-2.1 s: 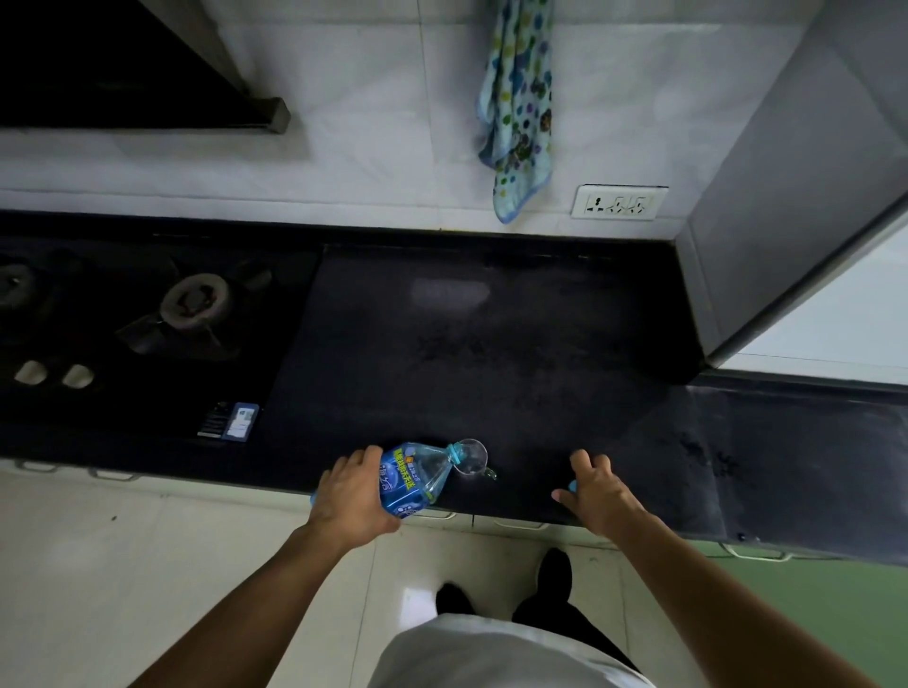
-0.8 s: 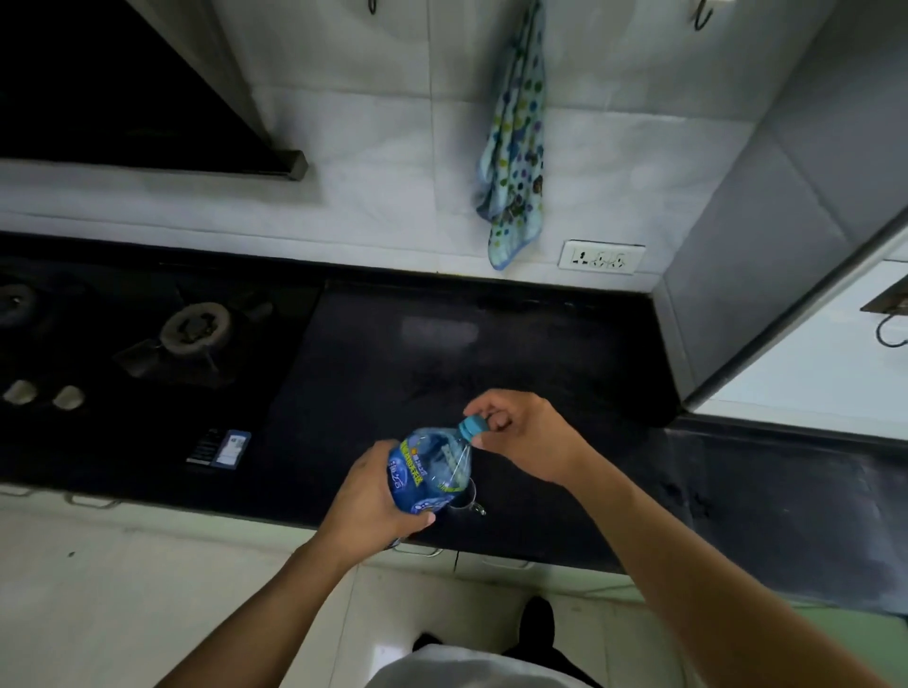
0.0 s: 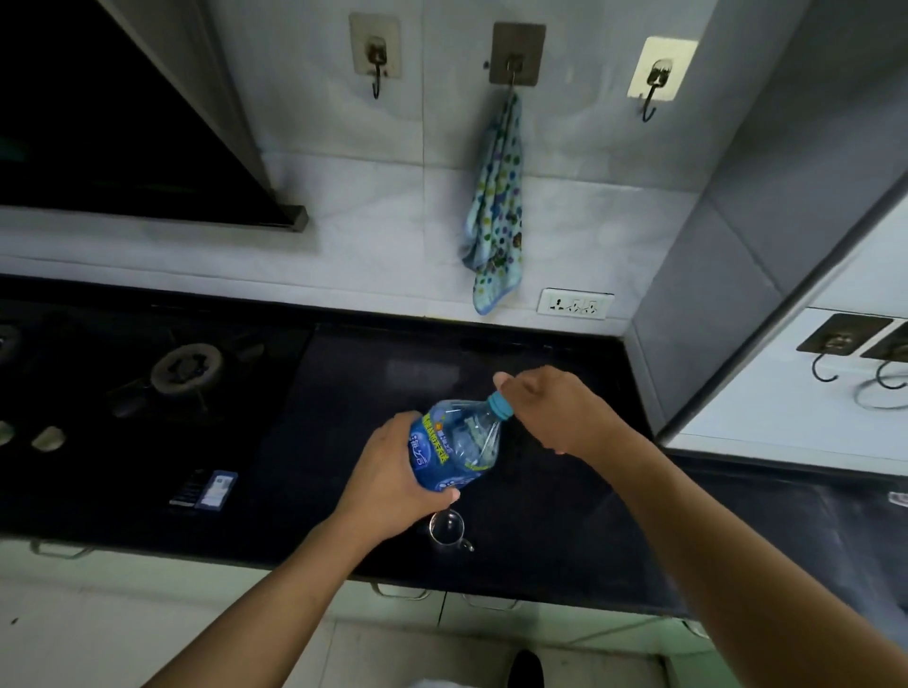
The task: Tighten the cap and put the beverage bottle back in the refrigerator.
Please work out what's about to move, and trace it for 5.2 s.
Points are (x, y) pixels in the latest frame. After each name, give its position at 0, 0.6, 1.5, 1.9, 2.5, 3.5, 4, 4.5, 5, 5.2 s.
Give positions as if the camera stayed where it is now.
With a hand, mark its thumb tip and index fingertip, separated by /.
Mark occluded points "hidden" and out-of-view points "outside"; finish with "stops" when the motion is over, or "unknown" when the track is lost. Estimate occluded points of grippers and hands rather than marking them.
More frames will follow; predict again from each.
blue beverage bottle: (450, 447) (465, 449) (481, 452) (469, 416) outside hidden hidden hidden hidden hidden
light blue bottle cap: (501, 404) hidden hidden (486, 323) outside hidden hidden hidden hidden hidden
left hand: (459, 494)/(439, 430) (469, 498)/(466, 419) (496, 496)/(476, 429) (490, 456)/(454, 391) outside unknown
right hand: (492, 381)/(518, 410) (519, 353)/(537, 385) (527, 349)/(552, 391) (519, 376)/(479, 373) (168, 663)/(96, 687) unknown

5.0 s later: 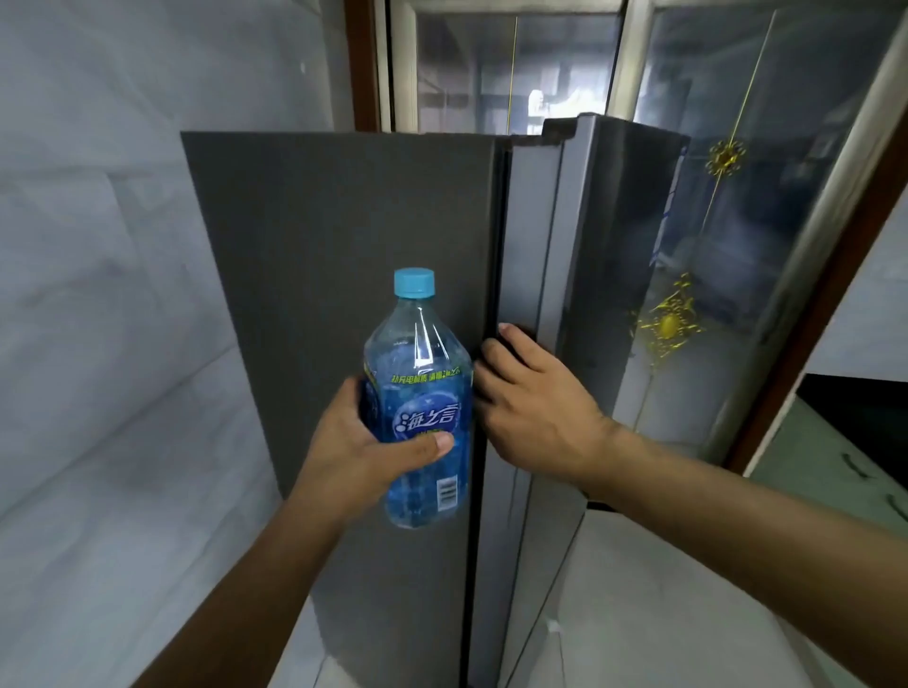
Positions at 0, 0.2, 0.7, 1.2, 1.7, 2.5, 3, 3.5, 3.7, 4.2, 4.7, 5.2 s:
blue beverage bottle: (418, 409) (422, 414) (495, 453) (694, 481) (631, 409) (498, 335) (450, 329) (443, 320) (445, 316) (490, 286) (489, 300) (489, 300)
light blue bottle cap: (414, 282) (412, 286) (494, 306) (730, 331) (650, 292) (499, 265) (447, 270) (439, 267) (441, 263) (494, 247) stops
dark grey upper refrigerator door: (603, 355) (594, 358) (635, 403) (770, 416) (807, 380) (773, 325) (762, 311) (749, 310) (754, 311) (786, 316) (819, 316) (821, 356)
left hand: (451, 451)/(409, 382) (464, 453)/(417, 389) (618, 530)/(521, 435) outside/(770, 461) (728, 443)/(663, 377) (555, 328)/(537, 319) (504, 321)/(474, 311) (491, 317)/(455, 303) (492, 314)/(456, 299) (551, 282)/(538, 273) (809, 276)/(777, 276) (748, 303)/(720, 285)
right hand: (483, 397)/(476, 380) (483, 402)/(487, 388) (664, 450)/(675, 427) (880, 419)/(903, 357) (756, 306)/(775, 294) (741, 278)/(764, 281) (755, 265)/(765, 272) (754, 262)/(767, 272) (755, 262)/(769, 271) (753, 268)/(768, 273) (849, 270)/(854, 246) outside

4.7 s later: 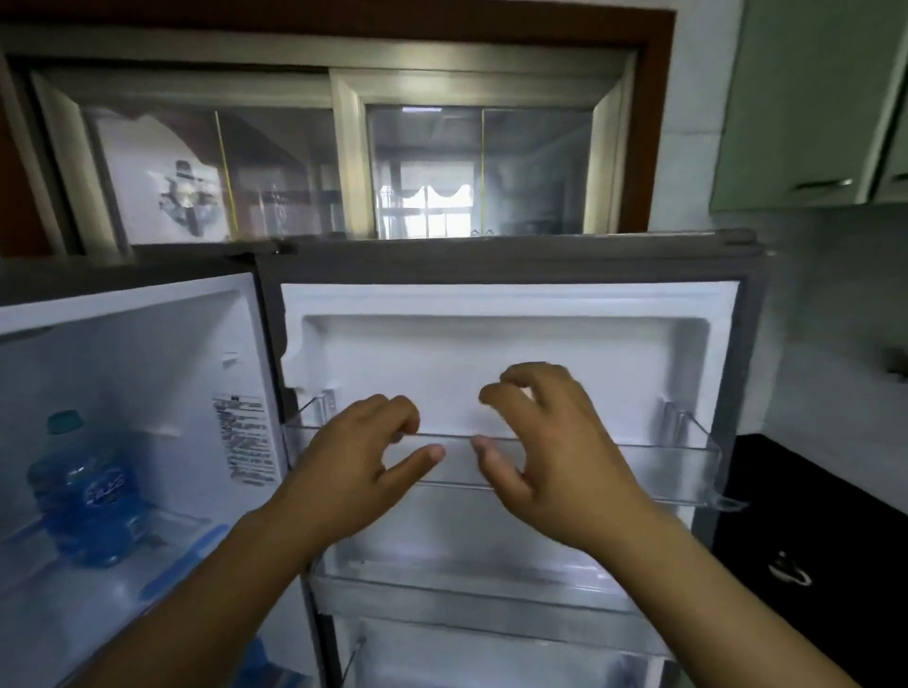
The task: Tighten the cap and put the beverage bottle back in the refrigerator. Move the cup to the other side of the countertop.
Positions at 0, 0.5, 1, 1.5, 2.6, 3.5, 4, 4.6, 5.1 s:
dark grey upper refrigerator door: (511, 475) (428, 652) hidden hidden hidden hidden hidden hidden hidden
left hand: (435, 449)/(415, 443) (315, 536)/(289, 495) unknown
right hand: (481, 437)/(488, 394) (827, 435)/outside unknown

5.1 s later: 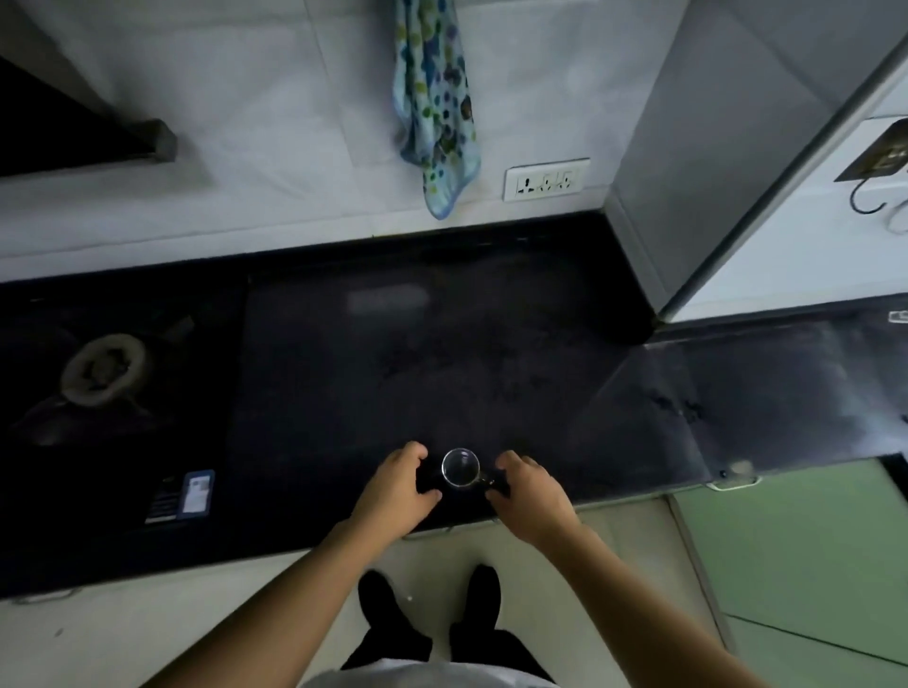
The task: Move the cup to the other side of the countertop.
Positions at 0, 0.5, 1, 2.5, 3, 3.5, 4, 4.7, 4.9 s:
small clear glass cup: (460, 468) (454, 470) (397, 469) outside outside outside outside outside outside
left hand: (441, 495)/(426, 456) (441, 498)/(430, 460) (389, 497)/(386, 472) outside outside outside outside outside outside
right hand: (489, 492)/(498, 468) (475, 488)/(481, 496) (417, 485)/(424, 493) outside outside outside outside outside outside

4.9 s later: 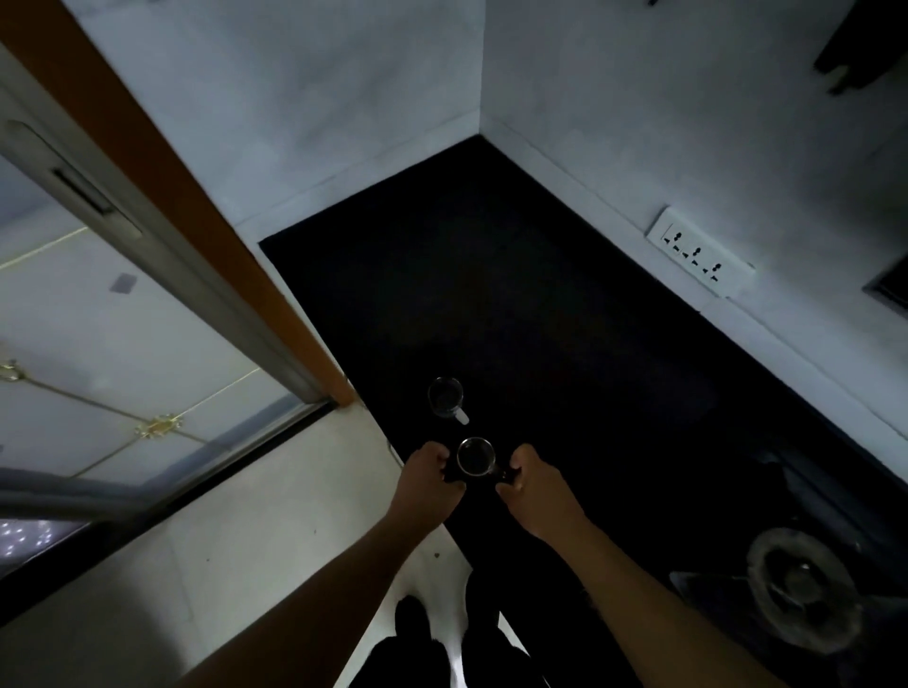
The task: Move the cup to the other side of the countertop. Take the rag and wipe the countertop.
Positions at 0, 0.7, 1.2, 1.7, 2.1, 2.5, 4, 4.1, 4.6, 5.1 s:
left hand: (455, 486)/(451, 466) (481, 625)/(498, 552) outside unknown
right hand: (497, 486)/(509, 471) outside/(628, 687) outside unknown

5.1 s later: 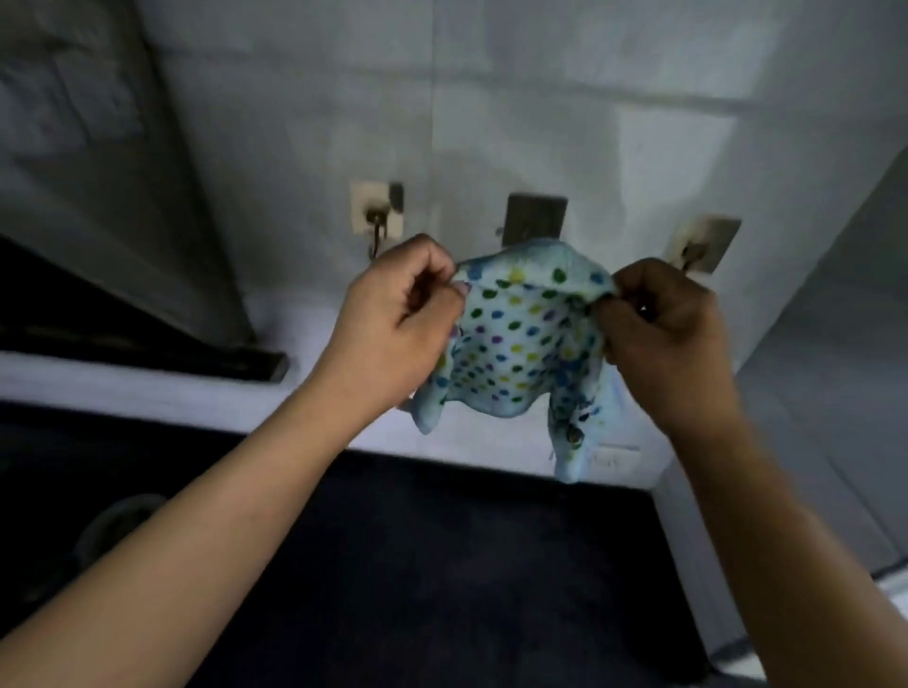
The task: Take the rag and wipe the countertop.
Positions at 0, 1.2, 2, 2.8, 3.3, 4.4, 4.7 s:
light blue polka-dot rag: (518, 333) outside (535, 659) (526, 650) (568, 654) outside outside
left hand: (456, 282)/(442, 298) outside outside outside outside outside outside
right hand: (603, 305)/(604, 313) outside outside/(486, 638) (458, 654)/(487, 621) (517, 687)/(529, 644) outside outside

